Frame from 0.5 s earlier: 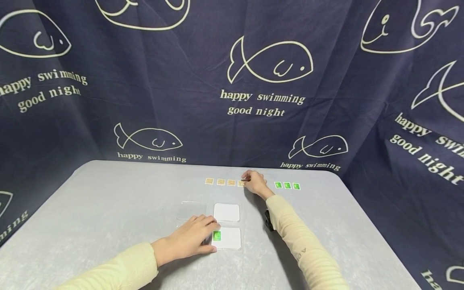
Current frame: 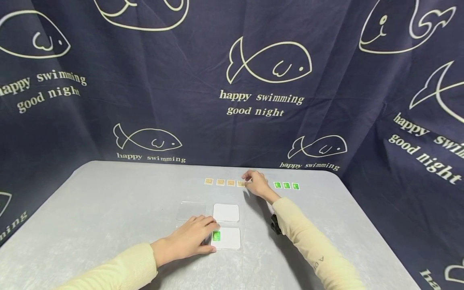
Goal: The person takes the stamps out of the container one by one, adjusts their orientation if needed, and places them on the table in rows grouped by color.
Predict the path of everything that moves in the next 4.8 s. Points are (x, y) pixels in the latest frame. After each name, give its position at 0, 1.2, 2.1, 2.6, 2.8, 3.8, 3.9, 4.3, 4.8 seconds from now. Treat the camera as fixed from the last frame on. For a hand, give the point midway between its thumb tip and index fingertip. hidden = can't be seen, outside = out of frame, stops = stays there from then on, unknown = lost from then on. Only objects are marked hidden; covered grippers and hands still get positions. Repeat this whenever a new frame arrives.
right hand: (248, 182) (243, 217) (229, 231) (227, 232) (226, 233) (224, 235) stops

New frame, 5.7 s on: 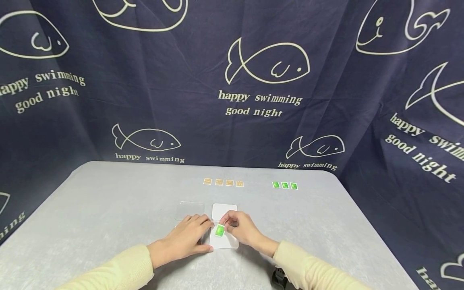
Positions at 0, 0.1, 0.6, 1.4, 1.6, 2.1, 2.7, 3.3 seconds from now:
green stamp with white border: (220, 230) (221, 229) (236, 214) (258, 193) (264, 189) (268, 184) stops
right hand: (228, 228) (230, 226) (243, 212) (267, 191) (272, 186) (276, 181) stops

